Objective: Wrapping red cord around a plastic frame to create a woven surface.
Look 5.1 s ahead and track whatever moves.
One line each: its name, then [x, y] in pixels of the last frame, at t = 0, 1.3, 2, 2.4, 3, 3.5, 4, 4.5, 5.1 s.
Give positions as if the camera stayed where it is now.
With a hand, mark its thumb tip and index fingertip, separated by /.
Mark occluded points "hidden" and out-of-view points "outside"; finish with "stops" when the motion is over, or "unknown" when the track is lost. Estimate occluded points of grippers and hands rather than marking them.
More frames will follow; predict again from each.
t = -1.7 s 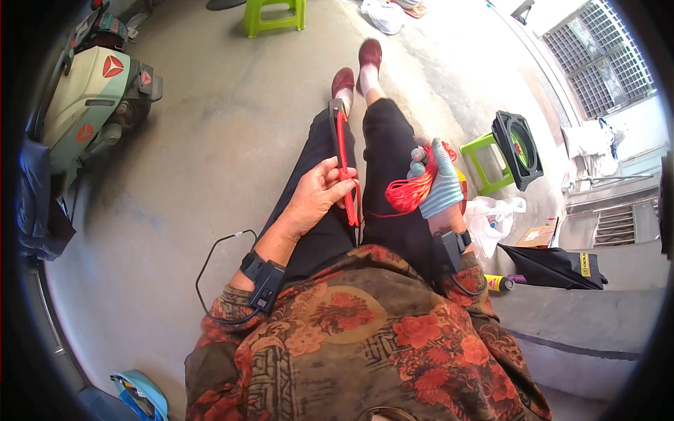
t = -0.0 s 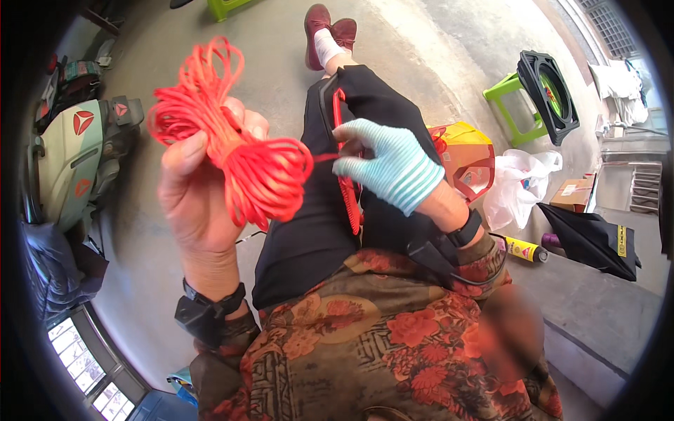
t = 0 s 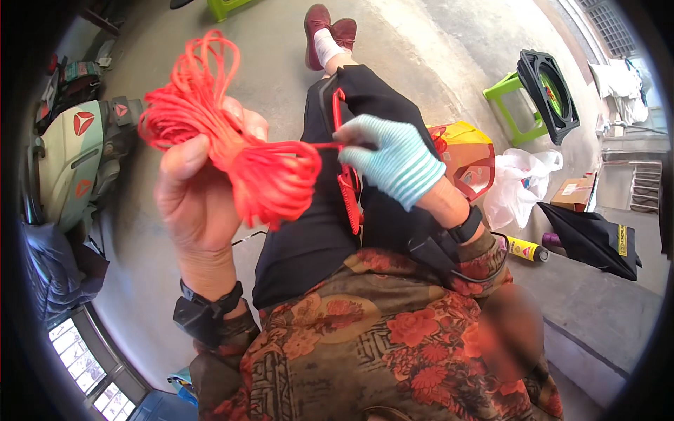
bundle of red cord: [226, 142] [470, 255] [368, 193] [421, 172] [332, 160] [297, 214] [182, 352] [266, 224] [304, 195]
left hand: [203, 141]/[230, 109] [218, 176]/[268, 182] [267, 276]/[281, 278] [249, 281]/[275, 248] [329, 163]/[333, 149] [295, 192]/[301, 193] [193, 387]/[196, 346] [285, 220]/[284, 218] [332, 196]/[317, 170]
right hand: [344, 153]/[342, 133] [487, 279]/[441, 278] [344, 194]/[357, 160] [416, 133]/[405, 133] [347, 150]/[345, 129] [376, 143]/[384, 108] [318, 230]/[319, 216] [397, 252]/[384, 249] [390, 281]/[382, 271]

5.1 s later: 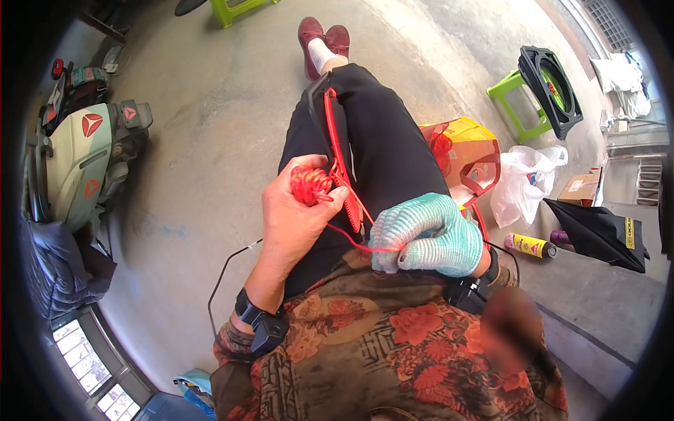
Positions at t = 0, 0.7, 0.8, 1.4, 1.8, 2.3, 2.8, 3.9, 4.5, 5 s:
bundle of red cord: [312, 186] [259, 150] [307, 148] [433, 274] [353, 187] [384, 136] [321, 142] [282, 152] [261, 245] [319, 172]
left hand: [340, 187]/[325, 163] [269, 163]/[267, 140] [300, 166]/[301, 141] [258, 195]/[298, 215] [285, 252]/[299, 255] [315, 147]/[318, 123] [311, 141]/[318, 137] [241, 134]/[267, 130] [275, 267]/[277, 241] [343, 179]/[324, 168]
right hand: [396, 266]/[388, 256] [372, 130]/[366, 115] [346, 148]/[340, 127] [444, 223]/[395, 229] [335, 199]/[350, 163] [355, 120]/[378, 100] [337, 136]/[340, 122] [389, 116]/[396, 94] [344, 217]/[347, 211] [378, 246]/[380, 243]

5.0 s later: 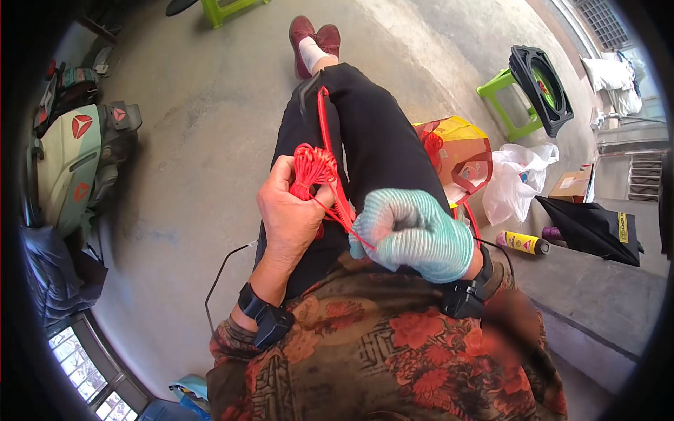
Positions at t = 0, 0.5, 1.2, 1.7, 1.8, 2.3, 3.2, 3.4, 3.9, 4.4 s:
bundle of red cord: [311, 173] [231, 177] [308, 150] [467, 335] [482, 333] [350, 186] [343, 156] [326, 152] [268, 182] [215, 194]
left hand: [335, 179]/[315, 168] [217, 169]/[221, 156] [294, 159]/[294, 139] [248, 199]/[320, 211] [201, 196]/[264, 210] [212, 275]/[240, 252] [310, 145]/[314, 131] [309, 138]/[315, 138] [290, 210]/[284, 200] [218, 186]/[209, 141]
right hand: [375, 245]/[376, 242] [371, 170]/[355, 180] [332, 150]/[322, 123] [536, 295]/[489, 293] [530, 297]/[486, 293] [330, 196]/[342, 164] [334, 112]/[346, 95] [342, 115]/[342, 98] [337, 148]/[355, 82] [395, 194]/[376, 190]

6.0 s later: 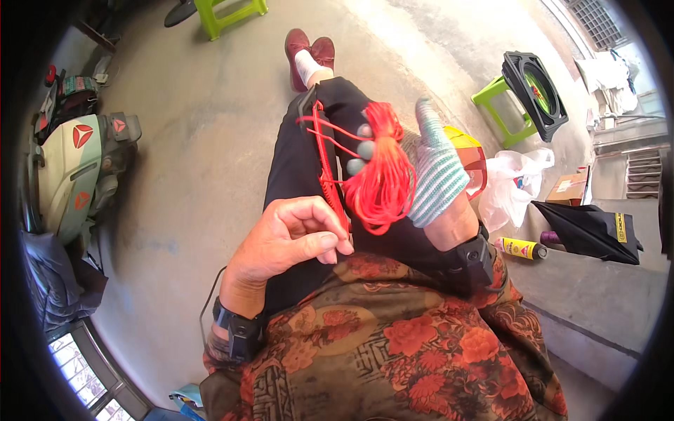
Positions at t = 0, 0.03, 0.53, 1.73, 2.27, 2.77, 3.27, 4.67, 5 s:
bundle of red cord: [383, 168] [390, 172] [462, 382] [336, 163] [285, 181] [182, 189] [132, 198] [372, 162] [348, 190]
left hand: [335, 238]/[334, 237] [335, 237]/[331, 238] [244, 172]/[322, 181] [306, 160]/[314, 149] [291, 168]/[293, 175] [160, 196]/[153, 153] [115, 199]/[132, 169] [271, 178]/[300, 184] [267, 183]/[301, 197]
right hand: [412, 108]/[373, 112] [413, 107]/[376, 112] [481, 163]/[444, 147] [322, 132]/[334, 119] [337, 141]/[347, 98] [290, 187]/[282, 140] [312, 175]/[310, 174] [460, 146]/[451, 134] [410, 239]/[409, 206]

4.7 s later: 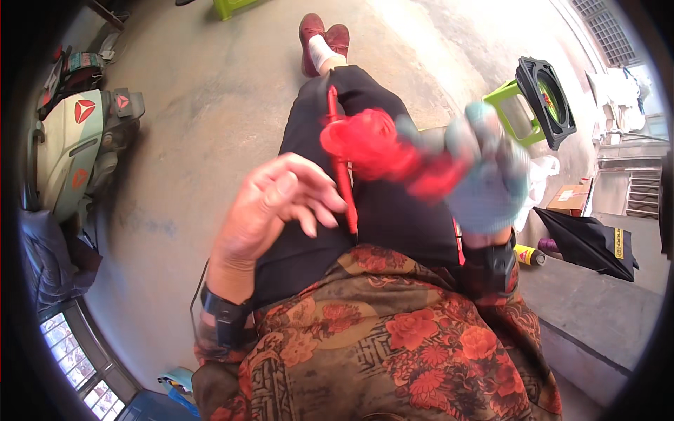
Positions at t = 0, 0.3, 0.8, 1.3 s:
bundle of red cord: [392, 153] [362, 180] [375, 102] [369, 138]
left hand: [281, 162]/[310, 170] [275, 168]/[310, 184] [274, 176]/[287, 182] [299, 179]/[304, 186]
right hand: [482, 143]/[475, 130] [423, 234]/[425, 200] [392, 111]/[391, 85] [410, 117]/[392, 111]

